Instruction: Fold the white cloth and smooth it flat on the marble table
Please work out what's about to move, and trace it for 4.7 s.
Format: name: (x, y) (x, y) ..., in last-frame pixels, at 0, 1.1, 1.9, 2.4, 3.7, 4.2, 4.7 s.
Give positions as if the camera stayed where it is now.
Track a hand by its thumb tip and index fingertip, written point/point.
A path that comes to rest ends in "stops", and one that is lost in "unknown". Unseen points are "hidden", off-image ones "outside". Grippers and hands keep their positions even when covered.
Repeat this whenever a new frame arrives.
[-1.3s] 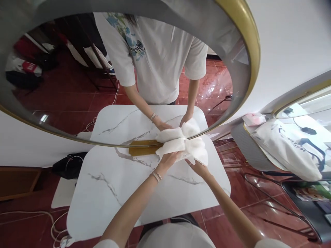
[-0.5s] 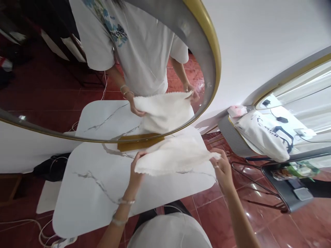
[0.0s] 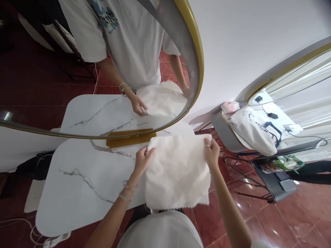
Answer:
white cloth: (177, 171) (173, 153) (175, 143) (177, 152) (147, 164) (140, 169) (134, 174)
left hand: (154, 148)/(152, 153) (171, 152)/(170, 141) (176, 135)/(168, 125) (175, 169)/(171, 155) (140, 165)/(136, 154) (140, 162)/(140, 151) (132, 163)/(128, 151)
right hand: (206, 137)/(204, 144) (178, 143)/(180, 134) (176, 131)/(178, 124) (187, 158)/(189, 147) (156, 174)/(158, 160) (148, 181)/(151, 166) (137, 158)/(142, 145)

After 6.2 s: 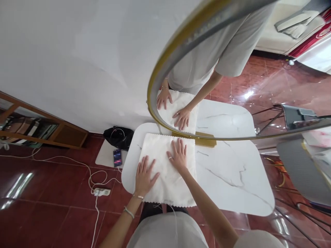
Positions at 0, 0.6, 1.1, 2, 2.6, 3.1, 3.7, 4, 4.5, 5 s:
white cloth: (167, 169) (154, 161) (154, 153) (156, 147) (155, 152) (150, 169) (152, 157) (153, 152) (152, 158) (154, 167)
left hand: (158, 172)/(156, 160) (155, 143)/(154, 134) (152, 138)/(151, 130) (152, 139)/(152, 130) (146, 159)/(147, 150) (140, 182)/(139, 170) (144, 162)/(143, 152) (147, 155)/(145, 146) (146, 164)/(145, 155) (147, 176)/(144, 168)
right hand: (169, 152)/(173, 141) (163, 143)/(167, 135) (162, 135)/(165, 129) (163, 134)/(165, 129) (160, 158)/(163, 147) (156, 177)/(158, 165) (159, 163)/(160, 153) (159, 157)/(161, 148) (157, 161)/(159, 152) (161, 174)/(160, 163)

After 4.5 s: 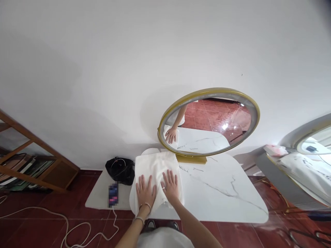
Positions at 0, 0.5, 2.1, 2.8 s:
white cloth: (157, 179) (160, 189) (229, 117) (221, 122)
left hand: (152, 186)/(150, 177) (153, 200)/(149, 192) (217, 88)/(228, 77) (243, 95)/(240, 95)
right hand: (162, 182)/(162, 173) (167, 194)/(165, 182) (282, 114)/(243, 107) (252, 114)/(261, 106)

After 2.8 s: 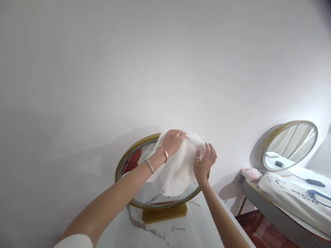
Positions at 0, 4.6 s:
white cloth: (177, 164) (166, 179)
left hand: (185, 137)/(185, 136) (155, 184)/(157, 179)
right hand: (199, 151)/(204, 143) (174, 175)/(173, 175)

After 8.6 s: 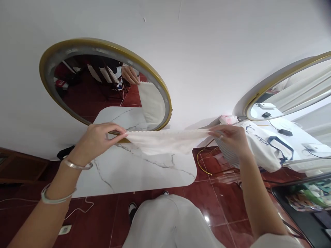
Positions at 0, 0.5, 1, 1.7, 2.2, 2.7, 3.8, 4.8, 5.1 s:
white cloth: (167, 141) (173, 180) (167, 165) (168, 157) (168, 149) (169, 148) (172, 144) (165, 160) (156, 163)
left hand: (128, 134)/(125, 136) (118, 179)/(119, 191) (146, 142)/(150, 143) (163, 142)/(156, 135) (167, 142)/(164, 135) (168, 156)/(165, 147) (172, 148)/(168, 140) (159, 146)/(154, 139) (151, 148)/(146, 140)
right hand: (209, 132)/(210, 131) (228, 174)/(224, 167) (183, 137)/(184, 139) (166, 141)/(168, 135) (168, 137)/(170, 130) (175, 148)/(177, 141) (180, 145)/(183, 138) (174, 158)/(178, 148) (163, 148)/(167, 140)

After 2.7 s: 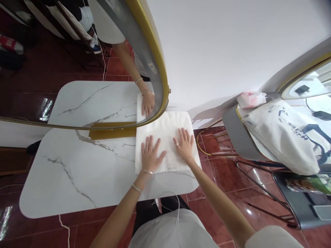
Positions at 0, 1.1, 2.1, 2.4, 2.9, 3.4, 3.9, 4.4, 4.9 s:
white cloth: (165, 143) (170, 136) (161, 161) (149, 163) (118, 167) (133, 164) (95, 171) (123, 165) (104, 171)
left hand: (164, 154)/(160, 142) (170, 143)/(165, 132) (152, 142)/(145, 131) (141, 144)/(133, 134) (108, 151)/(101, 141) (139, 176)/(135, 161) (99, 179)/(97, 165) (123, 150)/(121, 136) (103, 151)/(102, 139)
right hand: (174, 143)/(176, 133) (181, 138)/(184, 128) (172, 158)/(178, 145) (158, 142)/(163, 131) (121, 152)/(123, 138) (138, 150)/(138, 136) (103, 154)/(105, 141) (132, 155)/(134, 143) (108, 184)/(111, 168)

